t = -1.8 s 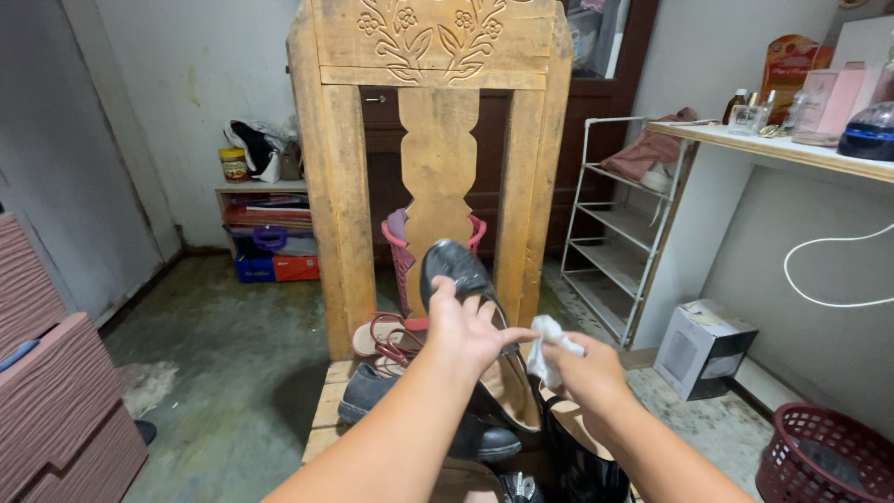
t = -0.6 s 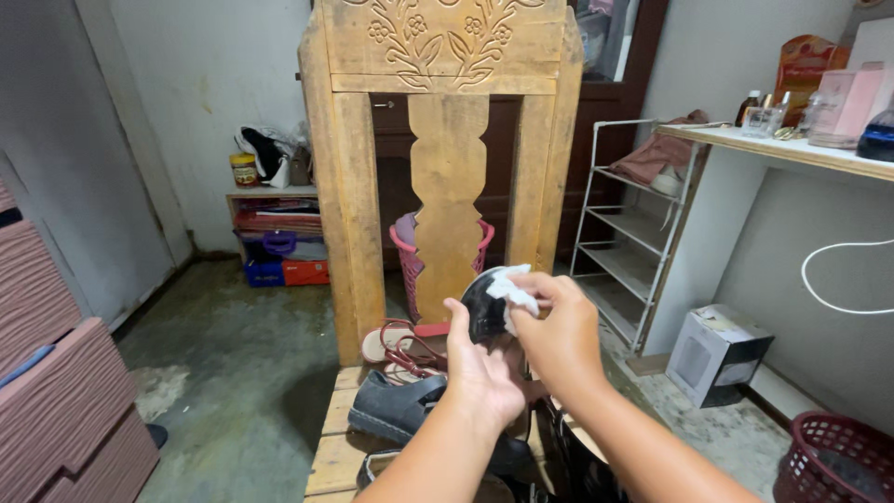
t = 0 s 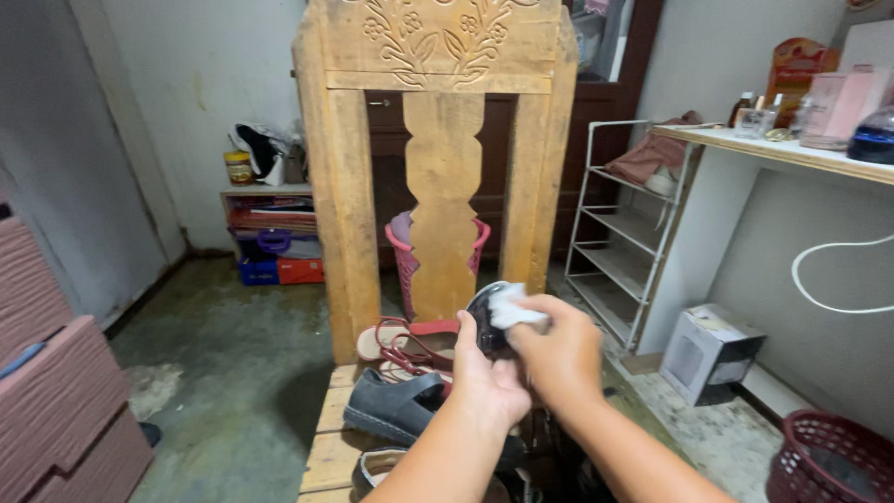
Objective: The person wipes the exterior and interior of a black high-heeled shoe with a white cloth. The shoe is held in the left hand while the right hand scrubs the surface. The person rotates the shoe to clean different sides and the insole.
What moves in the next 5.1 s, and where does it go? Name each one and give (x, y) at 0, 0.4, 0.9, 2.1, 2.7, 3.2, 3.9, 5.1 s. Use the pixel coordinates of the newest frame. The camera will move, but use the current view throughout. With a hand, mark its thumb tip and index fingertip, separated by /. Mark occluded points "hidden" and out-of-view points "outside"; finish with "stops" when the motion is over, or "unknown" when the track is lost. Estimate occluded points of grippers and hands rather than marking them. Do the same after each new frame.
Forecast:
white cloth: (511, 307) (504, 313) (529, 311) (533, 317) (520, 335) (509, 344) (533, 324) (522, 300)
left hand: (455, 310)/(519, 310) (454, 314)/(513, 311) (463, 312)/(524, 315) (460, 316)/(517, 317) (459, 310)/(524, 322) (454, 308)/(529, 333) (463, 317)/(531, 341) (470, 315)/(538, 335)
right hand: (519, 325)/(522, 304) (510, 327)/(511, 307) (529, 322)/(536, 307) (527, 332)/(531, 320) (531, 351)/(526, 333) (526, 356)/(525, 341) (533, 338)/(537, 323) (524, 315)/(527, 299)

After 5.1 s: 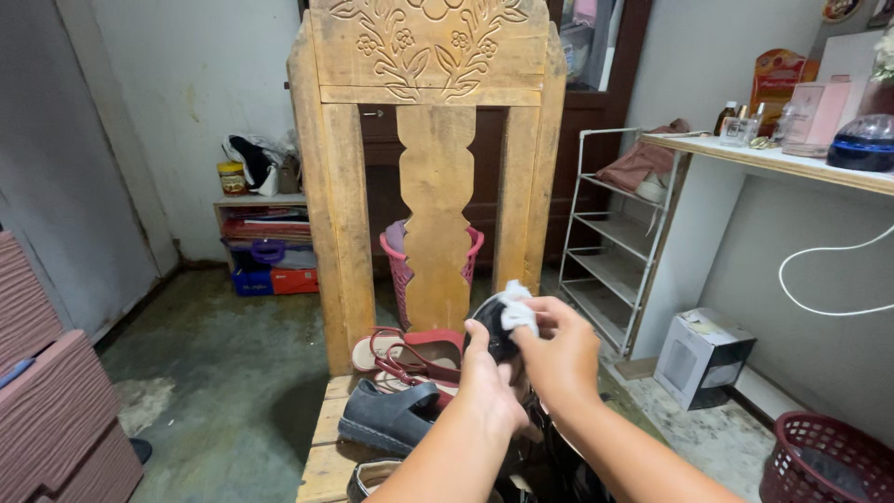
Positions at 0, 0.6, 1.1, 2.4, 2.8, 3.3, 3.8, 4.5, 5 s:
white cloth: (517, 307) (549, 307) (578, 309) (489, 298) (490, 298) (503, 294) (494, 298) (507, 296) (494, 323)
left hand: (466, 323)/(534, 342) (470, 318)/(527, 342) (465, 314)/(524, 348) (479, 311)/(520, 327) (479, 312)/(525, 326) (487, 317)/(528, 325) (470, 312)/(515, 328) (469, 318)/(521, 330) (480, 314)/(517, 319)
right hand: (519, 322)/(522, 307) (550, 317)/(548, 305) (578, 313)/(578, 302) (515, 310)/(498, 292) (520, 316)/(503, 296) (524, 310)/(511, 285) (528, 310)/(511, 288) (522, 323)/(515, 290) (528, 369)/(494, 335)

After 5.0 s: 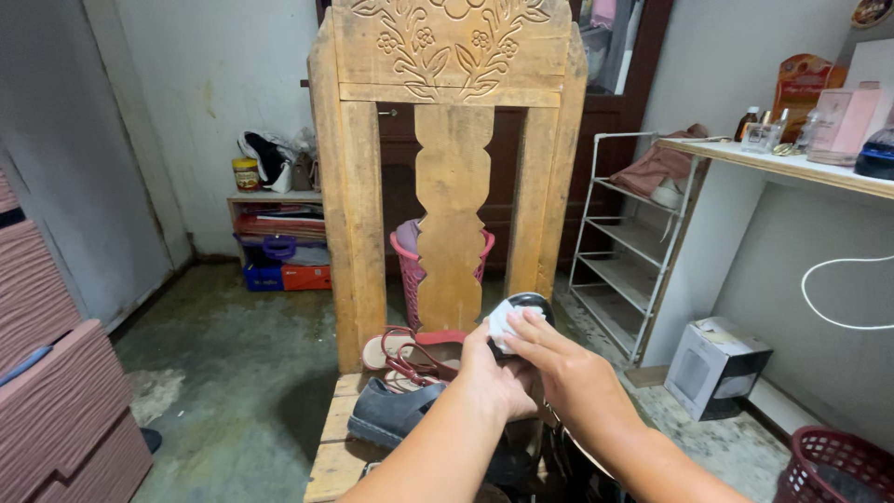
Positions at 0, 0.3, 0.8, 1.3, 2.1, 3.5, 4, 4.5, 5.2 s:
black high-heeled shoe with strap: (520, 347) (529, 318) (538, 319) (536, 317) (525, 349) (518, 351) (525, 348) (508, 344) (447, 391)
white cloth: (506, 323) (506, 320) (511, 321) (511, 314) (522, 316) (525, 306) (546, 316) (537, 323) (498, 390)
left hand: (491, 314)/(528, 320) (492, 314)/(528, 323) (500, 313)/(537, 317) (493, 315)/(534, 320) (494, 315)/(541, 330) (494, 319)/(543, 338) (487, 316)/(536, 336) (460, 320)/(505, 346) (397, 394)/(459, 398)
right hand: (538, 371)/(506, 335) (536, 377)/(505, 337) (541, 377)/(511, 337) (549, 376)/(512, 335) (538, 371)/(522, 328) (534, 361)/(529, 321) (547, 334)/(553, 323) (548, 337)/(547, 320) (502, 392)/(498, 375)

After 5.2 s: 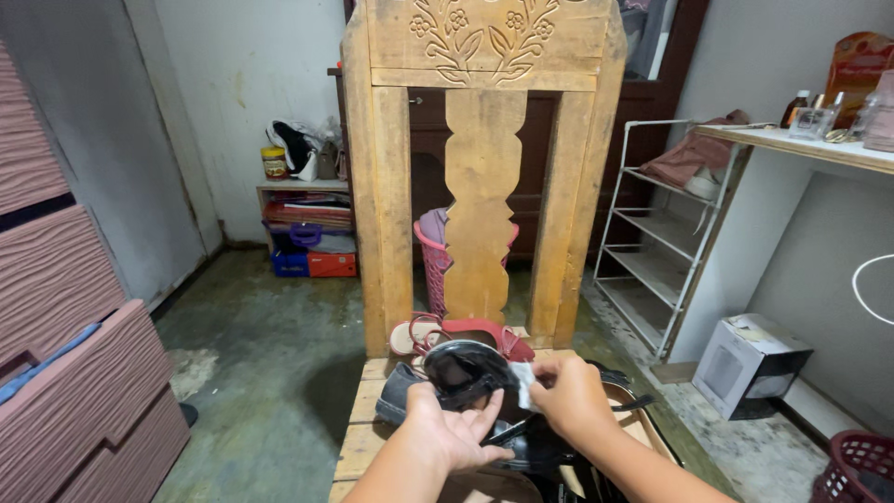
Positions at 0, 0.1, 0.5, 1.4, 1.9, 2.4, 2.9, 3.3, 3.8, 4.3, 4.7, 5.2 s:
black high-heeled shoe with strap: (472, 380) (465, 382) (471, 386) (473, 392) (468, 399) (464, 399) (458, 403) (469, 397) (476, 389) (479, 381) (472, 340) (454, 309)
white cloth: (524, 380) (502, 367) (511, 383) (508, 390) (483, 377) (464, 367) (449, 361) (482, 374) (489, 375) (488, 366) (487, 316) (475, 285)
left hand: (422, 381)/(484, 388) (423, 379)/(480, 383) (426, 370)/(469, 393) (448, 385)/(435, 360) (442, 387)/(430, 360) (445, 388)/(432, 357) (435, 387)/(434, 349) (447, 381)/(439, 349) (450, 371)/(448, 337) (451, 365)/(450, 334) (445, 294)/(449, 277) (431, 235)/(440, 222)
right hand: (528, 382)/(523, 366) (509, 369)/(508, 353) (514, 383)/(511, 370) (511, 395)/(505, 375) (496, 397)/(484, 370) (484, 376)/(467, 358) (475, 380)/(449, 352) (502, 385)/(485, 363) (515, 395)/(496, 370) (509, 386)/(493, 366) (501, 324)/(491, 299) (487, 288)/(477, 264)

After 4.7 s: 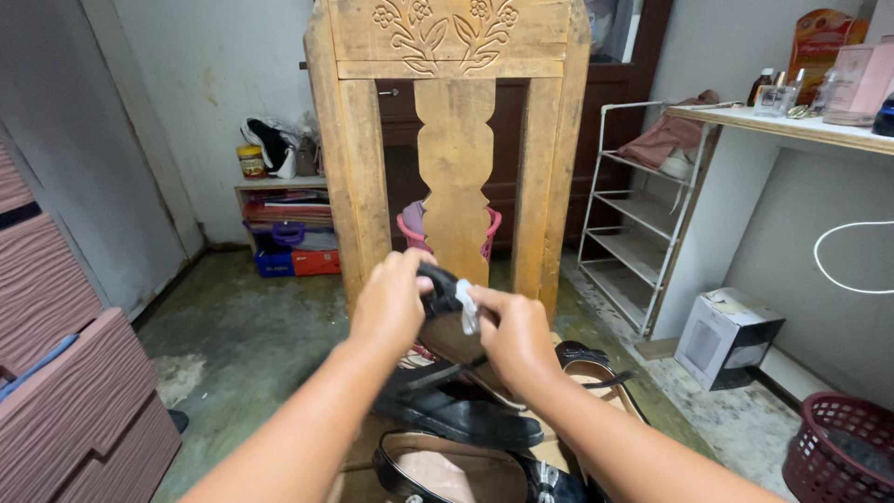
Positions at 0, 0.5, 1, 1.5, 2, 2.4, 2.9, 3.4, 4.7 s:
black high-heeled shoe with strap: (454, 330) (433, 300) (429, 309) (445, 327) (442, 337) stops
white cloth: (467, 305) (453, 275) (453, 299) (451, 268) (437, 253) (460, 274) (466, 297) (470, 328) (452, 274)
left hand: (425, 285)/(428, 268) (406, 228)/(415, 214) (403, 244)/(414, 230) (428, 266)/(436, 238) (425, 278)/(427, 246) (433, 276)/(441, 244) (430, 274)/(441, 250) (427, 278)/(442, 251) (430, 277)/(438, 244)
right hand: (481, 312)/(470, 287) (464, 276)/(454, 253) (464, 303)/(458, 286) (462, 280)/(457, 255) (453, 277)/(445, 247) (472, 281)/(460, 261) (475, 297)/(465, 280) (473, 323)/(465, 314) (467, 286)/(456, 262)

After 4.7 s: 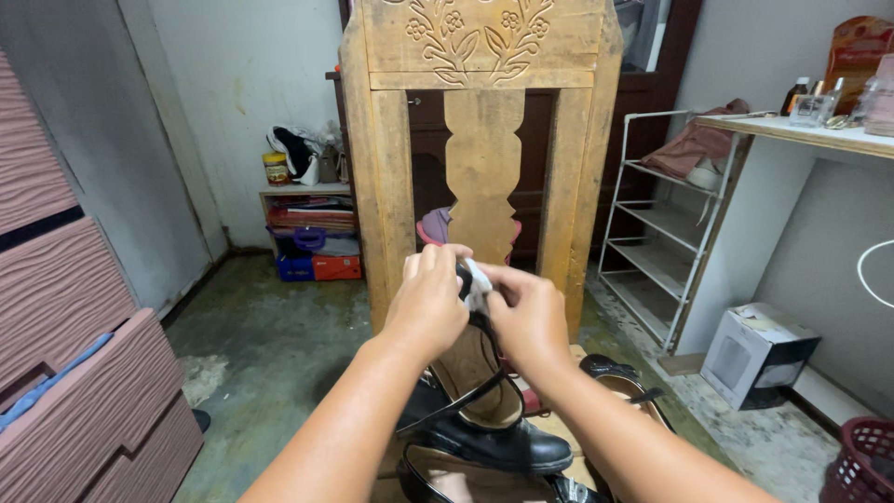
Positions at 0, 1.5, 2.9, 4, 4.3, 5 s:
white cloth: (478, 285) (481, 275) (494, 308) (502, 344) (519, 387) (485, 370)
left hand: (456, 288)/(465, 255) (467, 313)/(451, 216) (466, 314)/(455, 219) (455, 308)/(451, 230) (457, 309)/(452, 228) (439, 289)/(420, 263)
right hand: (493, 298)/(482, 274) (486, 288)/(480, 266) (508, 322)/(504, 302) (503, 346)/(495, 341) (513, 379)/(508, 379) (497, 377)/(480, 357)

